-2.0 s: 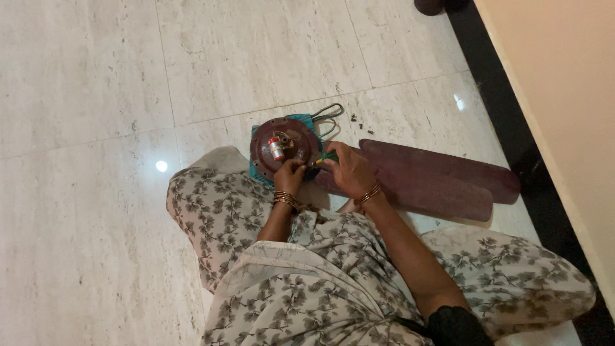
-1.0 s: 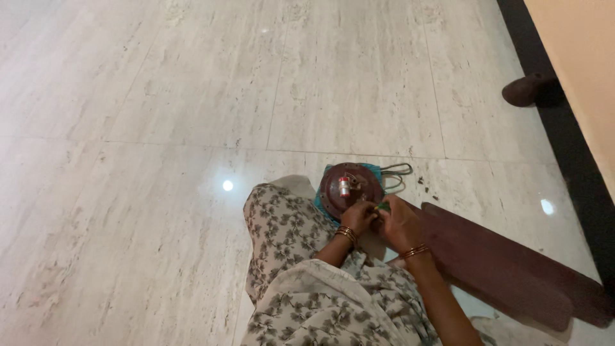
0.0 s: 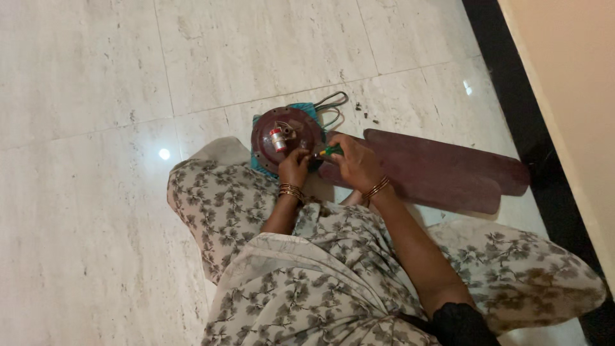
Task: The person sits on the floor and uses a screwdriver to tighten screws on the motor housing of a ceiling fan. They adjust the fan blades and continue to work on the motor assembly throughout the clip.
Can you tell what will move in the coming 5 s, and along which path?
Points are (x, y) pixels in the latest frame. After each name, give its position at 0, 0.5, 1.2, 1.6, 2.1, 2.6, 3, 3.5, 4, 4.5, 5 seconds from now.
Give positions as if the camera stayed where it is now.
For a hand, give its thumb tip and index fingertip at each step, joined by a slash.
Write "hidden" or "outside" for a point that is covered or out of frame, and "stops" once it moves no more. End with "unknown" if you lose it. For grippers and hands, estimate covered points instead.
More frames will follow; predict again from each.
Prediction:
green-handled screwdriver: (329, 151) (326, 152) (322, 153) (329, 148) (335, 150) (333, 154) (333, 153) (333, 153) (326, 155) (391, 153) (402, 172)
right hand: (333, 156)/(334, 141) (330, 155)/(332, 144) (326, 157)/(329, 145) (330, 154)/(343, 141) (343, 157)/(344, 147) (344, 157)/(342, 147) (342, 158)/(341, 147) (345, 155)/(342, 145) (324, 162)/(333, 149) (395, 141)/(408, 133) (405, 162)/(414, 156)

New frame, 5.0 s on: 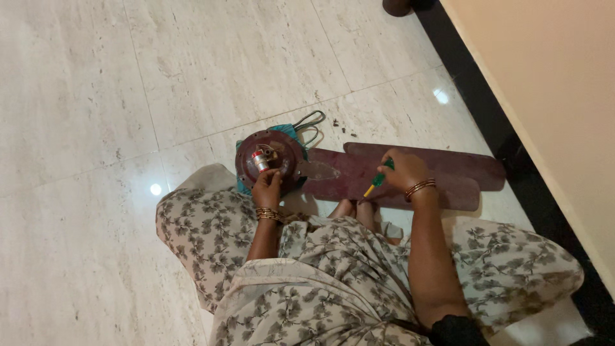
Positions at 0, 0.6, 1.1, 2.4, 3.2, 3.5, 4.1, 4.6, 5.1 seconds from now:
green-handled screwdriver: (378, 180) (368, 146) (352, 134) (372, 112) (356, 105) (355, 78) (449, 41) (489, 63) (416, 63)
maroon fan motor with attached blade: (269, 161) (277, 161) (282, 161) (284, 165) (279, 162) (286, 163) (289, 169) stops
teal bag with handles: (283, 131) (270, 129) (253, 142) (248, 162) (240, 169) (251, 176) stops
left hand: (277, 173)/(276, 171) (293, 177)/(291, 175) (279, 166)/(278, 161) (278, 180)/(258, 178) (269, 185)/(262, 183) (278, 183)/(271, 180) (337, 236)/(328, 224) (347, 216)/(342, 206) (358, 216)/(356, 210)
right hand: (380, 169)/(387, 163) (372, 146)/(374, 140) (356, 135)/(361, 130) (386, 110)/(398, 101) (363, 91)/(377, 63) (355, 67)/(368, 30) outside (478, 4)/(481, 8) (385, 43)/(395, 41)

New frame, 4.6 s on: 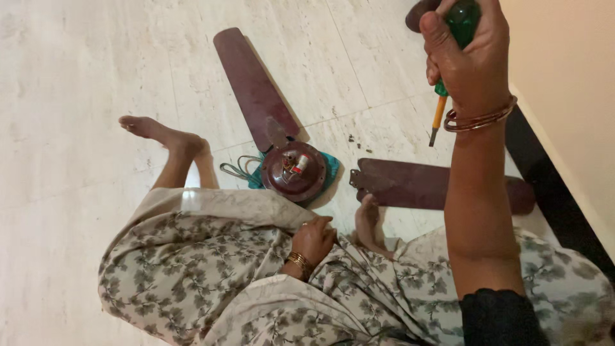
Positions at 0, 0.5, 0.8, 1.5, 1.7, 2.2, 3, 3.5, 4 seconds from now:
green-handled screwdriver: (446, 77) (398, 72) (363, 127) (357, 135) (361, 137) (386, 170) (381, 155) (395, 105) (382, 159)
maroon fan blade: (440, 187) (440, 187) (440, 187) (440, 187) (440, 187) (440, 187) (420, 173) (445, 135) (439, 196)
left hand: (335, 218)/(332, 208) (348, 219)/(347, 213) (321, 231)/(319, 230) (317, 235)/(312, 237) (317, 232)/(314, 232) (334, 211)/(334, 210) (337, 193)/(329, 188) (337, 163)/(340, 166) (329, 196)/(333, 200)
right hand: (429, 20)/(438, 23) (366, 52)/(378, 50) (344, 121)/(353, 117) (352, 138)/(357, 133) (350, 137)/(358, 132) (368, 170)/(373, 167) (357, 160)/(361, 153) (364, 112)/(373, 104) (354, 164)/(359, 160)

